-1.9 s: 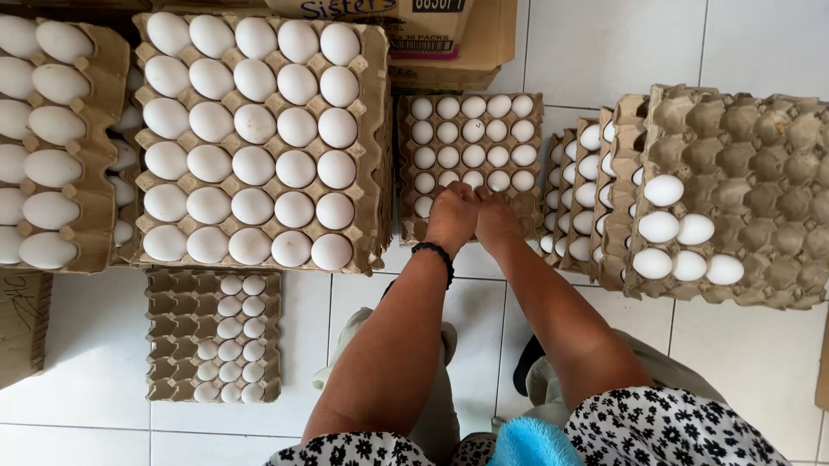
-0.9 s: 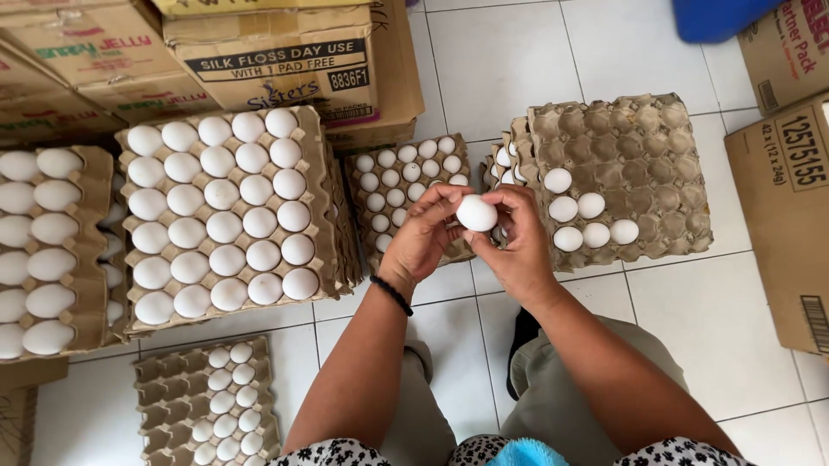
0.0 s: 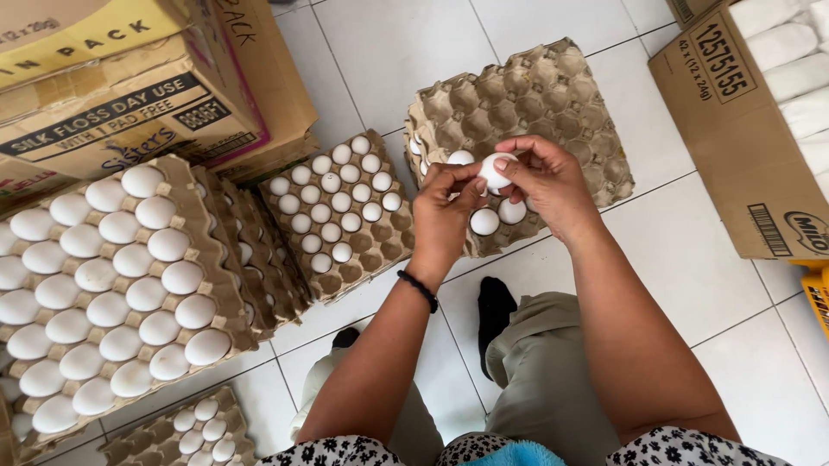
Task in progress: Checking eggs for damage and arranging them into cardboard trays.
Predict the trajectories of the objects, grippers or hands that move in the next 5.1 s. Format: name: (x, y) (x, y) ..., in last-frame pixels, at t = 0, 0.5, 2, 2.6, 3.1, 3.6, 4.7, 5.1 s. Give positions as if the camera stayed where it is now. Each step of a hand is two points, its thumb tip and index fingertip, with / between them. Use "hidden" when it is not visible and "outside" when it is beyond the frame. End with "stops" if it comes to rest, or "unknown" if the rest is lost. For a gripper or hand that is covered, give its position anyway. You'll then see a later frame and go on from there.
white egg: (499, 171) (529, 167) hidden (532, 157) stops
white egg: (342, 252) (342, 252) (342, 252) (342, 252) (342, 252) hidden (323, 188) (364, 175)
left hand: (482, 180)/(482, 165) (521, 191)/(522, 168) (498, 203)/(504, 162) (345, 215)/(348, 212) (303, 222)/(324, 239) (327, 226)/(339, 237) (303, 185)/(318, 184) (321, 177)/(328, 163)
right hand: (502, 162)/(498, 151) (526, 175)/(534, 148) (508, 166)/(505, 138) (355, 225)/(354, 218) (327, 252)/(319, 239) (326, 253)/(324, 237) (316, 208)/(300, 181) (350, 212)/(350, 170)

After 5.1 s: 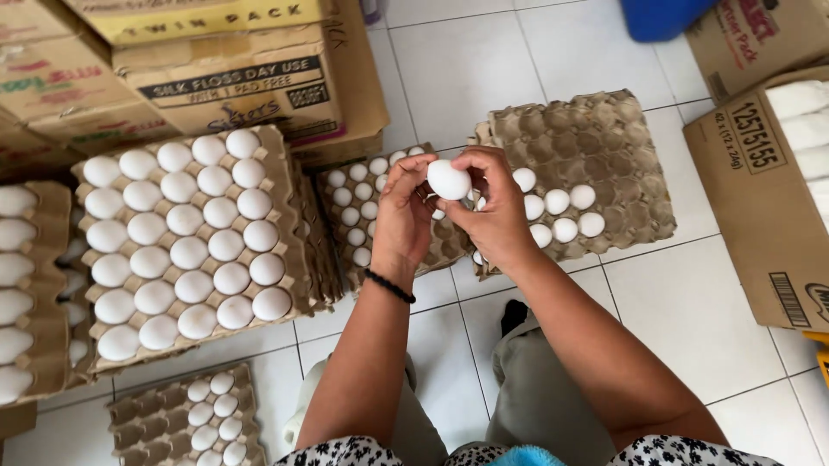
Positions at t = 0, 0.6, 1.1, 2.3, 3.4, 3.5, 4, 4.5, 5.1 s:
white egg: (448, 179) (550, 159) (559, 163) (552, 172) stops
left hand: (420, 170)/(428, 160) (535, 161)/(538, 146) (541, 170)/(544, 157) (522, 196)/(544, 168) (439, 207)/(436, 207) (439, 212)/(435, 214) (435, 217)/(435, 213) (435, 220)/(435, 218) (434, 214)/(434, 211)
right hand: (443, 204)/(458, 166) (570, 155)/(569, 140) (556, 169)/(564, 144) (549, 178)/(555, 156) (442, 210)/(435, 196) (441, 209)/(436, 194) (432, 212)/(432, 199) stops

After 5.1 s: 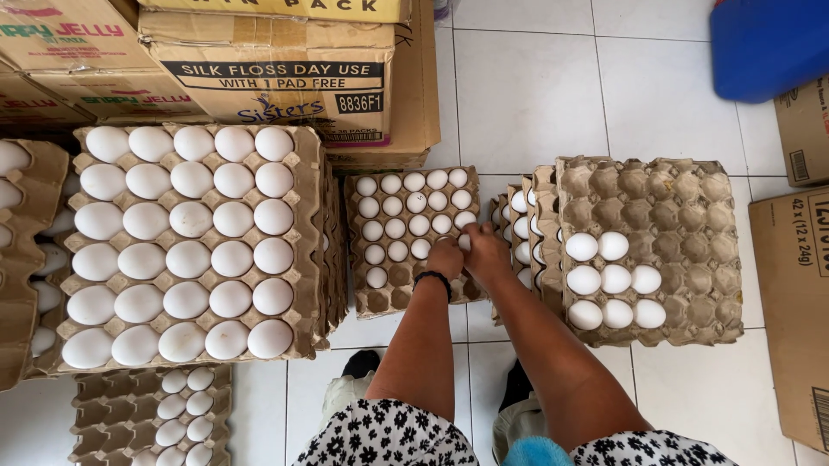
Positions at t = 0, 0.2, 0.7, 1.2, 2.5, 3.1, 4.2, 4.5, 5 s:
white egg: (466, 242) (470, 232) (570, 268) (644, 305) (680, 318) (681, 328) (662, 323) stops
left hand: (459, 252)/(459, 246) (458, 228)/(465, 230) (548, 232)/(559, 231) (599, 270)/(607, 264) (659, 350)/(682, 324) (645, 346)/(674, 326) (374, 283)/(375, 272) (358, 270)/(355, 267) (366, 263)/(362, 262)
right hand: (460, 251)/(465, 233) (459, 245)/(469, 222) (544, 285)/(596, 257) (621, 324)/(663, 295) (670, 327)/(678, 312) (675, 332)/(690, 302) (387, 287)/(380, 277) (355, 277)/(358, 268) (350, 270)/(356, 256)

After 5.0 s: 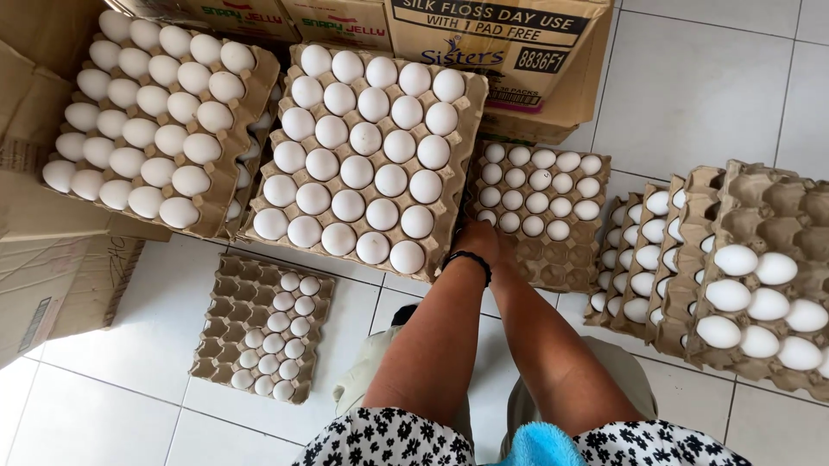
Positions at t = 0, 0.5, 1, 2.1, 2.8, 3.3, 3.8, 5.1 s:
white egg: hidden hidden (559, 196) (748, 300) outside hidden hidden outside
left hand: (491, 235)/(485, 233) (491, 233)/(489, 233) (534, 182)/(543, 184) (731, 286)/(750, 275) outside (796, 364)/(806, 355) (799, 368)/(805, 354) (529, 222)/(530, 222)
right hand: (478, 237)/(484, 226) (484, 240)/(488, 224) (544, 208)/(567, 179) (785, 306)/(769, 285) outside outside outside (551, 228)/(549, 218)

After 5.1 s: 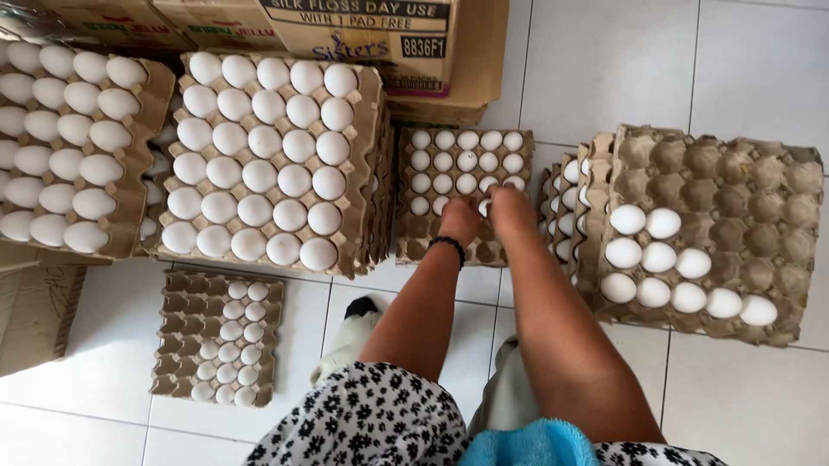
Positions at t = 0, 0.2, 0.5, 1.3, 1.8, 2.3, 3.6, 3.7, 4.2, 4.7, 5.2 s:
white egg: (486, 207) (486, 207) (487, 210) (507, 181) (582, 173) (662, 227) (742, 270) (742, 271) (750, 284) (757, 294) (757, 294)
left hand: (476, 205)/(478, 205) (469, 216)/(475, 206) (478, 224)/(481, 223) (492, 178)/(502, 185) (548, 165)/(566, 148) (625, 216)/(646, 197) (729, 284)/(738, 267) (723, 281)/(733, 264) (682, 252)/(692, 230) (566, 191)/(573, 187) (476, 210)/(476, 208)
right hand: (493, 209)/(490, 199) (489, 220)/(483, 204) (489, 216)/(491, 198) (505, 194)/(512, 174) (569, 199)/(611, 158) (642, 255)/(696, 214) (727, 282)/(743, 259) (729, 282)/(741, 259) (744, 280)/(772, 253) (596, 214)/(601, 208) (492, 217)/(486, 201)

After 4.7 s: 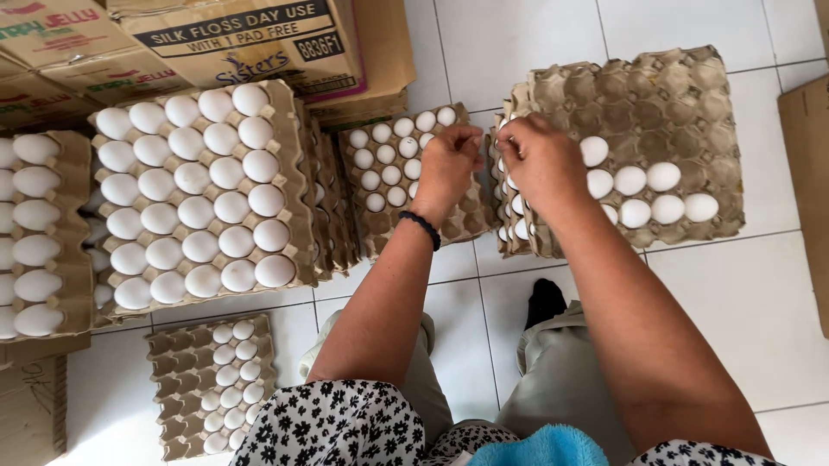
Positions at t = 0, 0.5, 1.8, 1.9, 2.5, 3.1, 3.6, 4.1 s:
white egg: hidden hidden (489, 137) (502, 150) (538, 144) (564, 160) (710, 168) (703, 193)
left hand: (477, 137)/(483, 133) (421, 187)/(421, 186) (456, 128)/(470, 118) (468, 135)/(483, 123) (504, 138)/(523, 123) (562, 176)/(569, 148) (705, 174)/(714, 150) (691, 201)/(699, 185)
right hand: (502, 146)/(504, 139) (434, 187)/(425, 174) (478, 161)/(494, 122) (488, 173)/(509, 130) (538, 168)/(564, 125) (591, 148)/(584, 141) (723, 168)/(728, 153) (701, 200)/(715, 188)

